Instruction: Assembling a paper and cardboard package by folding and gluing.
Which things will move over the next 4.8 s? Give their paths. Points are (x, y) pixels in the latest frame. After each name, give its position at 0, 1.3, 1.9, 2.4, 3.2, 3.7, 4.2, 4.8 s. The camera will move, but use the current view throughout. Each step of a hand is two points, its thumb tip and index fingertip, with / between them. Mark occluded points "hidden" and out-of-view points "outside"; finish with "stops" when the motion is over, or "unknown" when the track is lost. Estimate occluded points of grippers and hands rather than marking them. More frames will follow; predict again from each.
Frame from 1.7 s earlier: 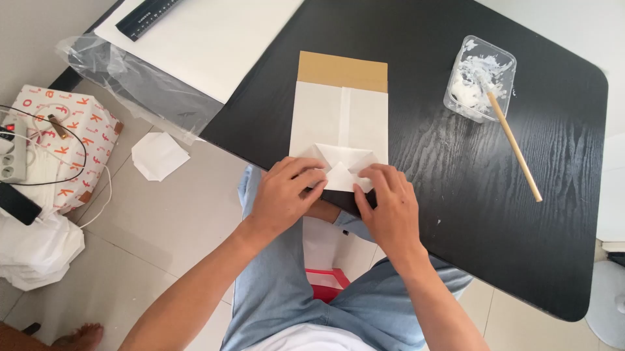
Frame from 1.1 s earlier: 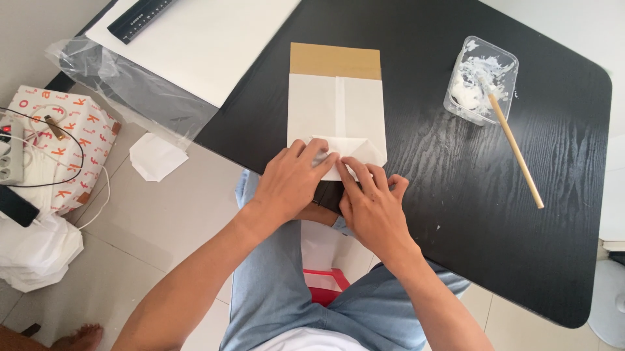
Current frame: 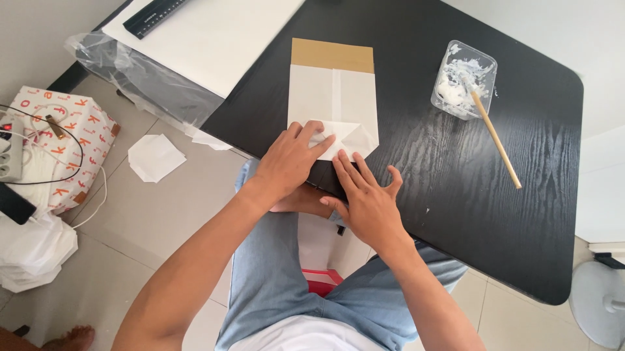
long wooden glue brush: (492, 131) (541, 85) (542, 46) (553, 43) (533, 49) (547, 49) (554, 49) (559, 89)
left hand: (311, 149)/(328, 142) (320, 152)/(322, 157) (396, 155)/(399, 159) (445, 103)/(444, 78) (435, 112)/(437, 86) (436, 112)/(438, 86) (448, 129)/(467, 104) (345, 167)/(339, 161)
right hand: (321, 200)/(335, 161) (527, 77)/(517, 83) (557, 44)/(544, 50) (552, 44)/(543, 53) (527, 52)/(514, 63) (570, 47)/(555, 49) (607, 44)/(588, 48) (595, 92)/(582, 95)

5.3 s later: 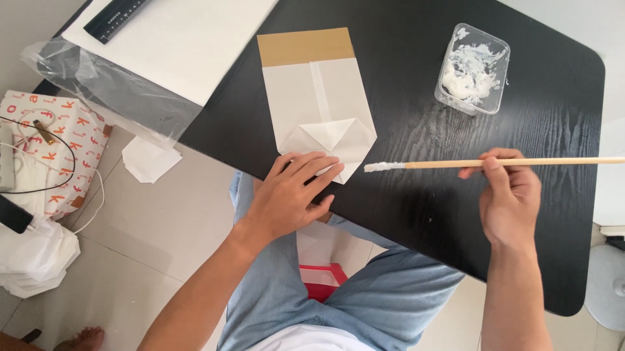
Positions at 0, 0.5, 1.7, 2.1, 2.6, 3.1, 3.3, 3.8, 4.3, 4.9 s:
long wooden glue brush: (496, 163) (470, 162) (469, 181) (458, 188) (458, 200) (479, 205) (490, 189) (470, 179) (487, 188) (479, 190)
left hand: (331, 190)/(341, 168) (332, 187)/(340, 174) (307, 170)/(304, 172) (308, 172)/(302, 165) (307, 172)/(301, 166) (307, 169)/(306, 173) stops
right hand: (491, 158)/(481, 161) (462, 159)/(454, 162) (445, 175)/(449, 177) (415, 177)/(419, 176) (417, 189)/(422, 188) (466, 194)/(477, 201) (480, 177)/(480, 184) (459, 171)/(455, 175) (469, 184)/(468, 182) (455, 186)/(454, 185)

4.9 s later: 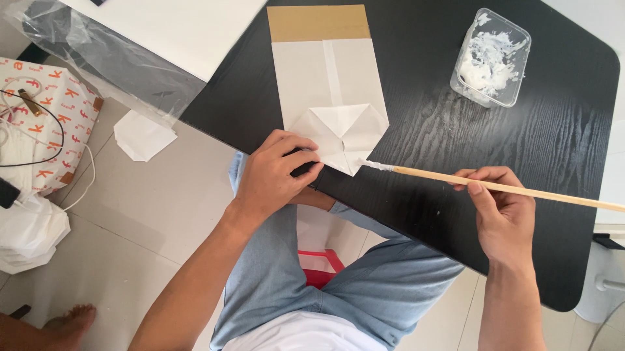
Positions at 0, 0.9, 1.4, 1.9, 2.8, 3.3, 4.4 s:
long wooden glue brush: (496, 186) (501, 189) (497, 197) (501, 198) (503, 194) (520, 179) (486, 155)
left hand: (317, 157)/(315, 161) (317, 157)/(317, 159) (318, 158)/(316, 159) (319, 158)/(316, 159) (317, 156)/(315, 159) (317, 158)/(314, 156) (317, 159)/(311, 149)
right hand: (471, 181)/(470, 180) (473, 183)/(478, 181) (466, 191)/(469, 187) (465, 191)/(468, 185) (466, 184)/(472, 184) (497, 174)/(505, 167) (442, 158)/(439, 154)

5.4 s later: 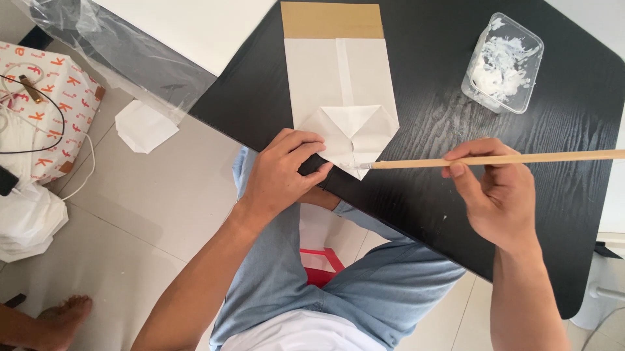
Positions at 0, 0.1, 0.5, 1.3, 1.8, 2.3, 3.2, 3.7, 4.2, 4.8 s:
long wooden glue brush: (498, 160) (505, 164) (522, 156) (529, 177) (516, 189) (486, 139) (510, 156) (502, 196) (502, 208) (552, 186)
right hand: (452, 160)/(449, 158) (461, 163)/(458, 162) (482, 152)/(479, 149) (503, 172)/(499, 168) (484, 180)/(483, 179) (454, 139)/(446, 140) (492, 152)/(487, 152) (479, 188)/(476, 185) (474, 198)/(473, 198) (538, 181)/(541, 182)

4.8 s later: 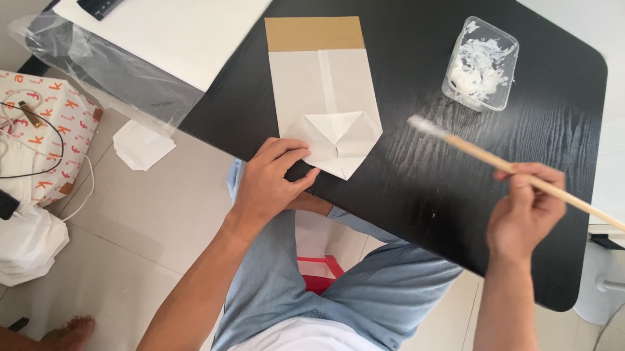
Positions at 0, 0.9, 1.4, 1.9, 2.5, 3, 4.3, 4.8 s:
long wooden glue brush: (527, 177) (505, 119) stops
left hand: (314, 165)/(308, 152) (319, 160)/(309, 139) (330, 150)/(319, 130) (322, 137)/(322, 131) (319, 134)/(319, 130) (318, 147)/(324, 131) (325, 130)/(320, 103) (324, 141)/(322, 115)
right hand: (519, 174)/(521, 175) (570, 146)/(602, 91) (376, 186)/(359, 163) (327, 197)/(330, 148) (317, 195)/(323, 141) (332, 184)/(335, 134) (341, 139)/(346, 115) (335, 134)/(339, 115)

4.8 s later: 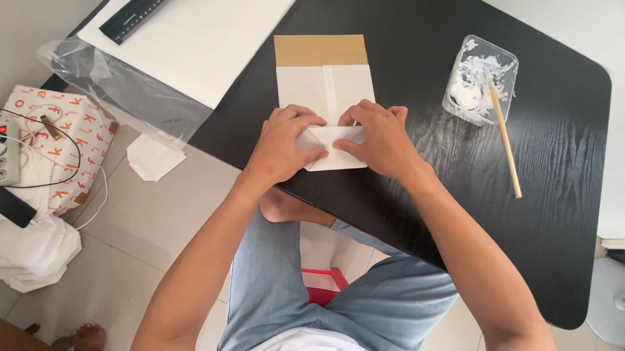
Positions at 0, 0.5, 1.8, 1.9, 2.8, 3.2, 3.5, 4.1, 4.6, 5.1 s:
white paper bag with brown cardboard insert: (326, 102) (328, 104) (347, 189) (345, 191) (348, 188) (330, 201) (303, 215) (293, 198) (288, 203) (282, 209)
left hand: (327, 153)/(325, 128) (325, 160)/(333, 142) (304, 267)/(291, 216) (298, 275)/(284, 226) (324, 274)/(320, 268) (295, 276)/(297, 247) (256, 197)/(249, 143) (238, 143)/(186, 175) (217, 134)/(164, 172) (208, 136)/(155, 177)
right hand: (338, 147)/(341, 129) (348, 160)/(342, 137) (369, 257)/(350, 262) (366, 260)/(347, 266) (348, 267)/(341, 259) (348, 273)/(341, 263) (354, 280)/(348, 276) (346, 267)/(345, 259) (342, 281)/(337, 277) (337, 287)/(332, 282)

